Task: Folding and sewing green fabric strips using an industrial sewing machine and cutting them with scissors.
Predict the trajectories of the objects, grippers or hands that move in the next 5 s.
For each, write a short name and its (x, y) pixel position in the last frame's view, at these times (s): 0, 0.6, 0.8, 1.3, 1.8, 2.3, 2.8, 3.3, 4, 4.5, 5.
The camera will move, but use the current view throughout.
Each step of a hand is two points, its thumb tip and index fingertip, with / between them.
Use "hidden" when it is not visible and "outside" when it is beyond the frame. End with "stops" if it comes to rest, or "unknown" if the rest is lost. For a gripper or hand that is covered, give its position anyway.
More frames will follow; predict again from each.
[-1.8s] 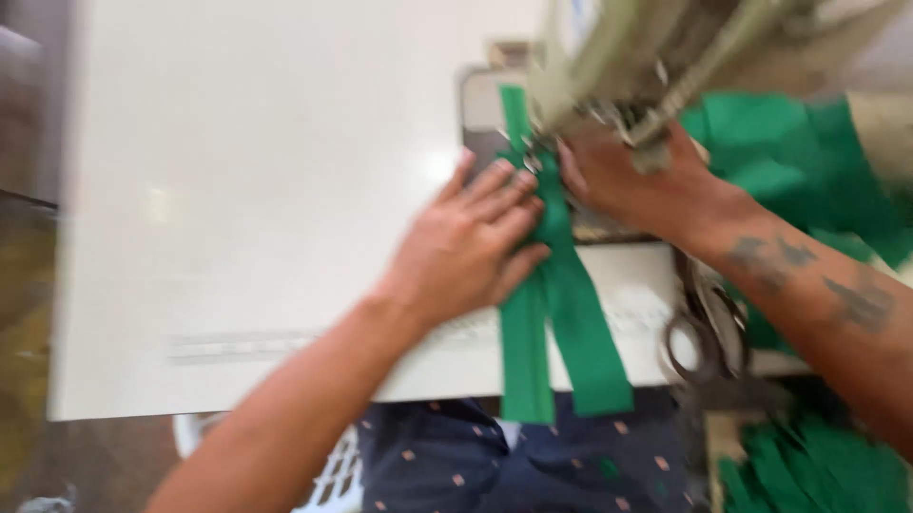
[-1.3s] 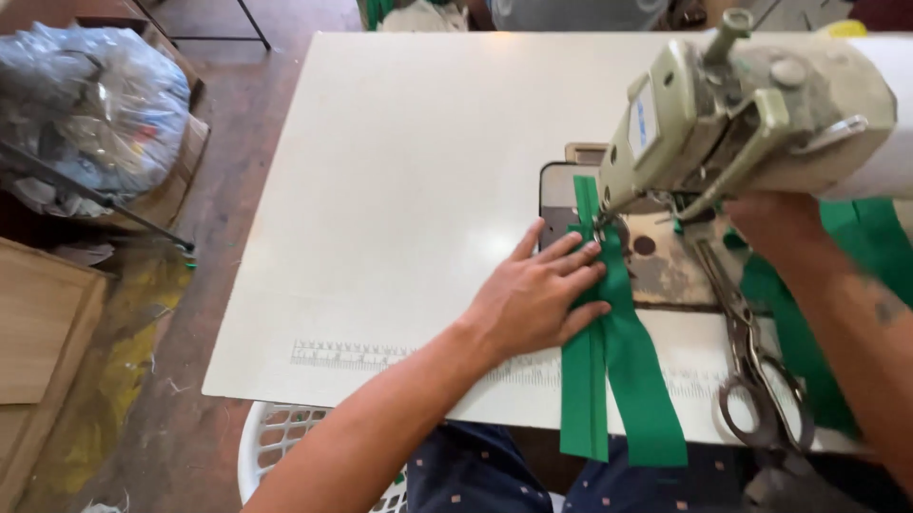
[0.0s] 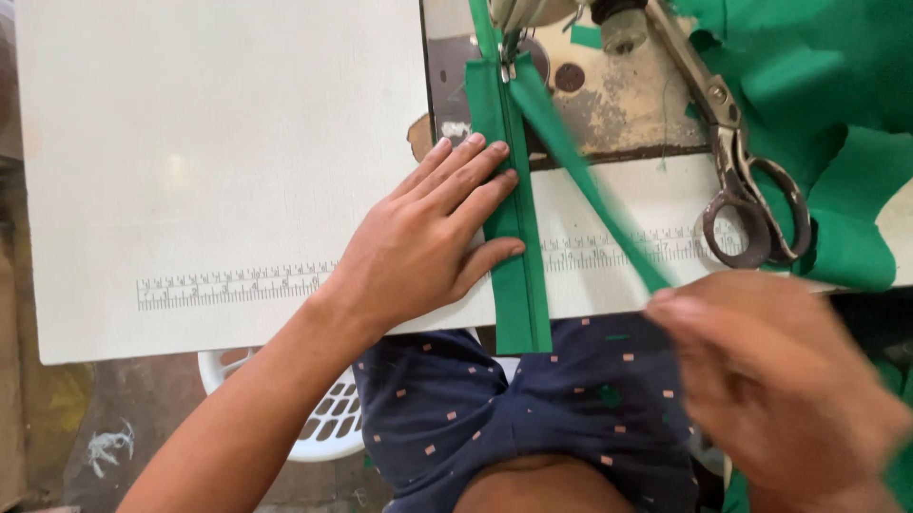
green zipper with fabric strips: (514, 207) (525, 213) (525, 210) (525, 205) (519, 201) (519, 204) (514, 171) (520, 162) (517, 158) (517, 160) (511, 153)
left hand: (524, 250)/(513, 182) (533, 247)/(527, 175) (537, 251)/(527, 187) (536, 247)/(527, 192) (528, 250)/(513, 161) (524, 255)/(521, 175) (517, 218)/(510, 140) (517, 205)/(514, 136) (534, 248)/(528, 191) (539, 256)/(530, 199) (528, 272)/(528, 213)
right hand: (651, 336)/(631, 308) (559, 347)/(618, 294) (560, 347)/(613, 287) (562, 205)/(558, 146) (536, 221)/(521, 145) (537, 225)/(523, 160) (535, 186)/(521, 120) (549, 286)/(580, 275) (551, 304)/(561, 310) (583, 213)/(591, 169) (534, 256)/(522, 197)

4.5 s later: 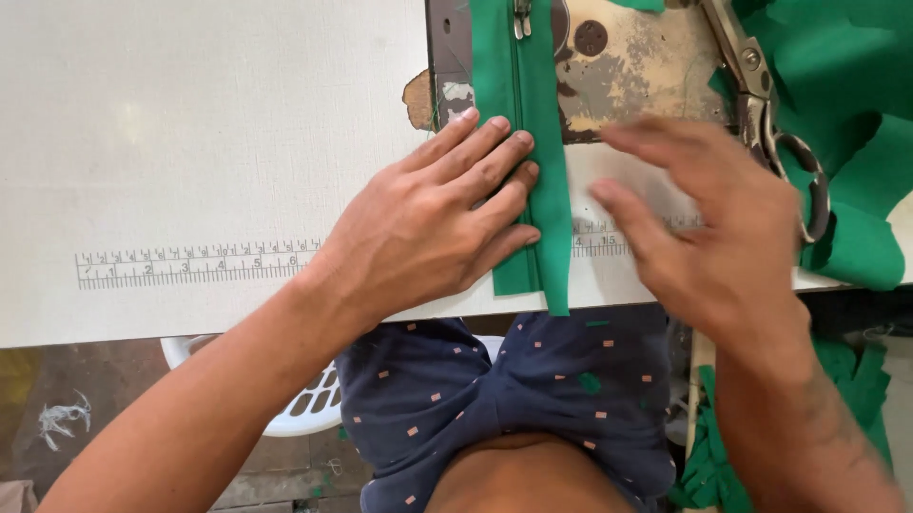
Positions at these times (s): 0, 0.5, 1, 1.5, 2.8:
green zipper with fabric strips: (522, 125) (516, 117) (514, 57) (508, 33) (516, 44)
left hand: (541, 237)/(534, 171) (528, 254)/(531, 187) (517, 188)/(524, 119) (512, 154)/(523, 86) (500, 176)/(523, 147)
right hand: (593, 191)/(607, 140) (532, 235)/(525, 169) (536, 163)/(520, 99) (531, 246)/(580, 166) (552, 189)/(562, 213)

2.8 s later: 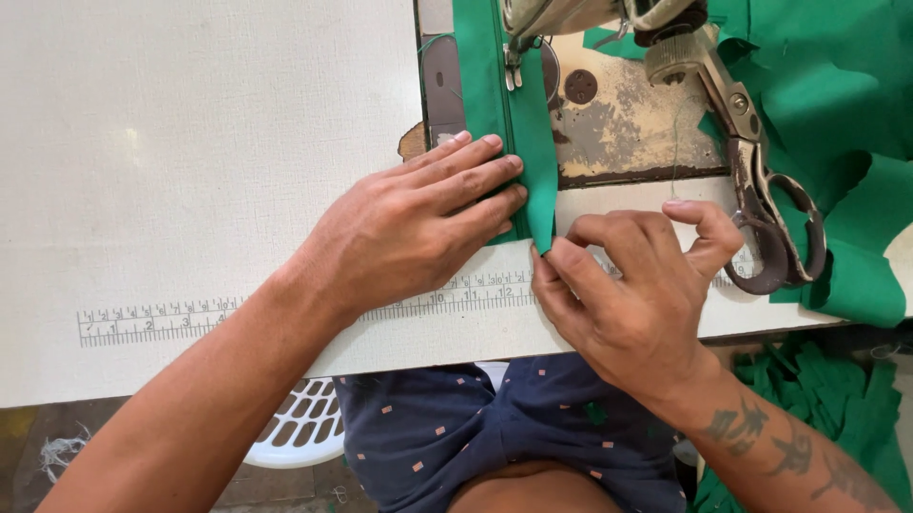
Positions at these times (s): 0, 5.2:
green zipper with fabric strips: (509, 97) (276, 345)
large metal scissors: (745, 145) (741, 244)
left hand: (497, 223)/(519, 194) (537, 339)/(396, 229)
right hand: (550, 236)/(561, 262) (799, 292)/(753, 316)

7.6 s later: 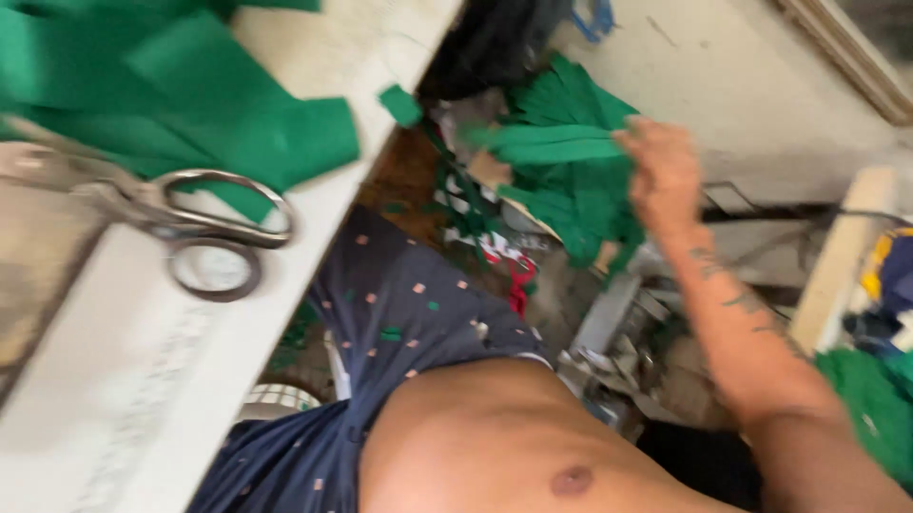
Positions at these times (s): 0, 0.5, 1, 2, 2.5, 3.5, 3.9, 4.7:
green fabric strip: hidden hidden hidden hidden (285, 104) outside outside outside
right hand: (638, 167)/(617, 145) outside outside (262, 468)/(222, 414) (228, 109)/(193, 53) outside outside (218, 454)/(212, 441)

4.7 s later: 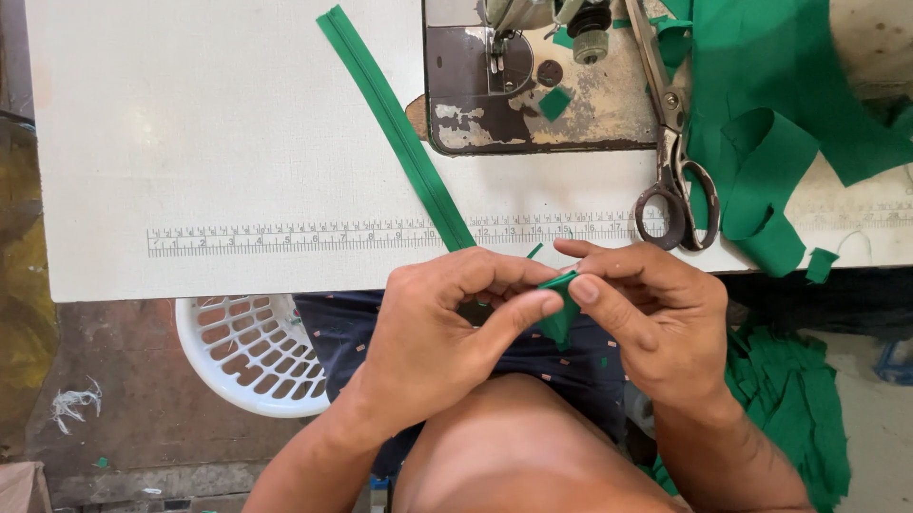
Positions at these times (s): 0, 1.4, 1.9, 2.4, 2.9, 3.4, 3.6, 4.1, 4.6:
green zipper: (402, 143) (402, 143) (402, 143) (402, 143) (402, 143) (402, 143) (413, 146) (470, 129) (440, 55)
green fabric strip: (556, 299) (427, 234) (426, 208) (424, 203) (425, 202) (426, 202) (436, 211) (480, 228) (468, 195)
left hand: (555, 300)/(553, 279) (358, 112)/(350, 132) (358, 90)/(351, 107) (362, 86)/(350, 104) (356, 82)/(352, 99) (361, 78)/(348, 94) (418, 144)/(357, 86) (491, 175)/(450, 99) (485, 155)/(446, 88)
right hand: (580, 283)/(580, 273) (485, 336)/(495, 345) (481, 318)/(489, 321) (482, 318)/(492, 327) (486, 318)/(495, 329) (487, 315)/(495, 328) (494, 316)/(502, 330) (504, 365)/(503, 356) (466, 202)/(456, 128)

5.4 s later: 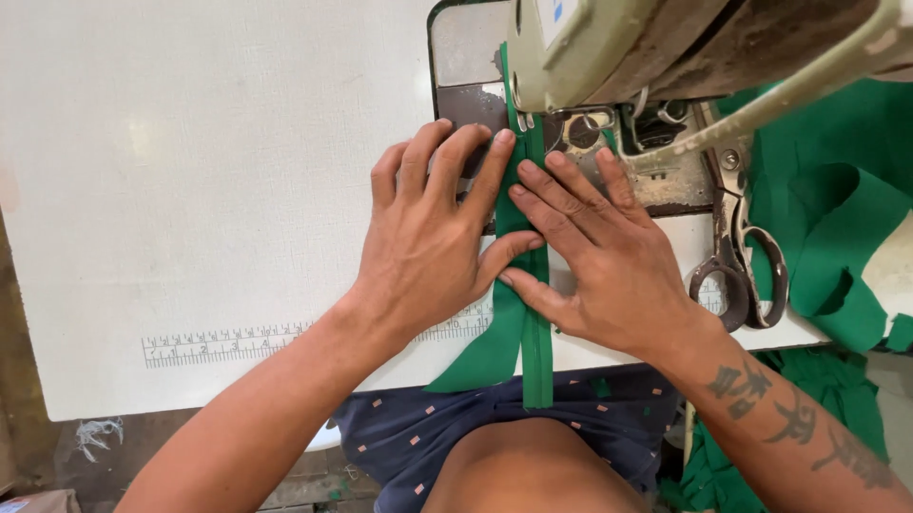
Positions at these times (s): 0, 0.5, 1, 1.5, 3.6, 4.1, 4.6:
green zipper: (534, 228) (535, 218) (536, 203) (530, 201) (532, 227) (528, 223) (533, 242)
green fabric strip: (509, 249) (512, 245) (513, 236) (508, 239) (504, 285) (502, 284) (494, 305)
left hand: (540, 231)/(504, 139) (541, 226)/(501, 131) (541, 210)/(501, 117) (540, 210)/(495, 117) (542, 229)/(528, 156) (534, 226)/(522, 158) (493, 382)/(448, 355)
right hand: (502, 274)/(511, 188) (504, 272)/(513, 181) (509, 259)/(516, 171) (506, 253)/(514, 169) unknown

